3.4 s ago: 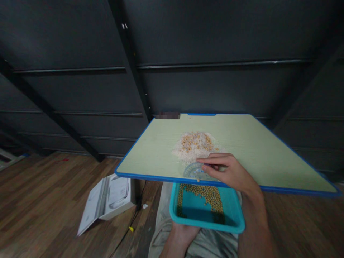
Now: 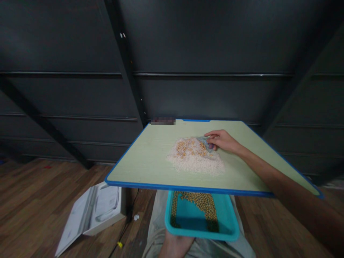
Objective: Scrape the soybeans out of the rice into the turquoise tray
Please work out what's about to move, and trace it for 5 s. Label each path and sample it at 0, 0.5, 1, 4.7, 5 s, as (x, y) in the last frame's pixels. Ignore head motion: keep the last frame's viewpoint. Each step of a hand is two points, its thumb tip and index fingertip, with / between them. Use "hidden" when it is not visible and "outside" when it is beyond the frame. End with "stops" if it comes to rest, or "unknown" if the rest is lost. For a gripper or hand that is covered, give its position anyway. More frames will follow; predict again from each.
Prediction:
clear plastic protractor: (207, 143) (205, 145) (203, 147) (199, 178) (199, 178)
left hand: (194, 220)/(189, 205) (200, 221)/(194, 203) (197, 222)/(194, 207) (184, 195)/(197, 191) (185, 197)/(198, 193)
right hand: (206, 142)/(203, 138) (204, 143)/(201, 139) (202, 146)/(198, 142) (205, 174)/(197, 171) (205, 174)/(198, 170)

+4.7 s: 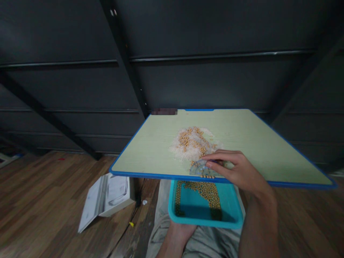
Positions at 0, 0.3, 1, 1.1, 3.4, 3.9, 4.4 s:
clear plastic protractor: (203, 168) (203, 168) (197, 165) (197, 163) (203, 154) (218, 153) (215, 154)
left hand: (188, 184)/(200, 180) (188, 186)/(201, 182) (193, 186)/(198, 181) (193, 185)/(198, 181) (188, 190)/(193, 182) unknown
right hand: (208, 164)/(200, 161) (209, 164)/(201, 160) (202, 162)/(195, 159) (202, 160)/(195, 157) (211, 153)/(206, 147) (225, 151)/(222, 146) (223, 153)/(218, 148)

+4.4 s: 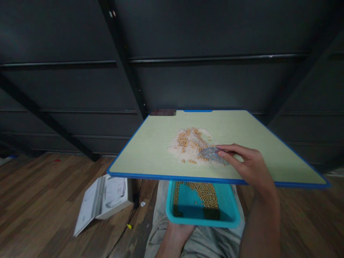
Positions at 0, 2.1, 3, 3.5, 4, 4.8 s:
clear plastic protractor: (213, 155) (198, 150) (195, 158) (194, 160) (193, 162) (194, 164)
right hand: (221, 154)/(216, 149) (206, 151)/(201, 145) (201, 156)/(196, 152) (201, 159)/(194, 156) stops

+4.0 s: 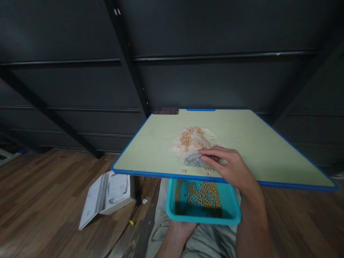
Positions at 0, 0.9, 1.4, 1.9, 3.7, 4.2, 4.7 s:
clear plastic protractor: (197, 161) (197, 163) (194, 166) (197, 160) (197, 165) (196, 169) (197, 156)
right hand: (204, 159)/(197, 155) (204, 161)/(198, 156) (199, 164)/(192, 160) (202, 159)/(197, 155) (202, 162)/(195, 158) (200, 165)/(194, 162) (206, 154)/(200, 151)

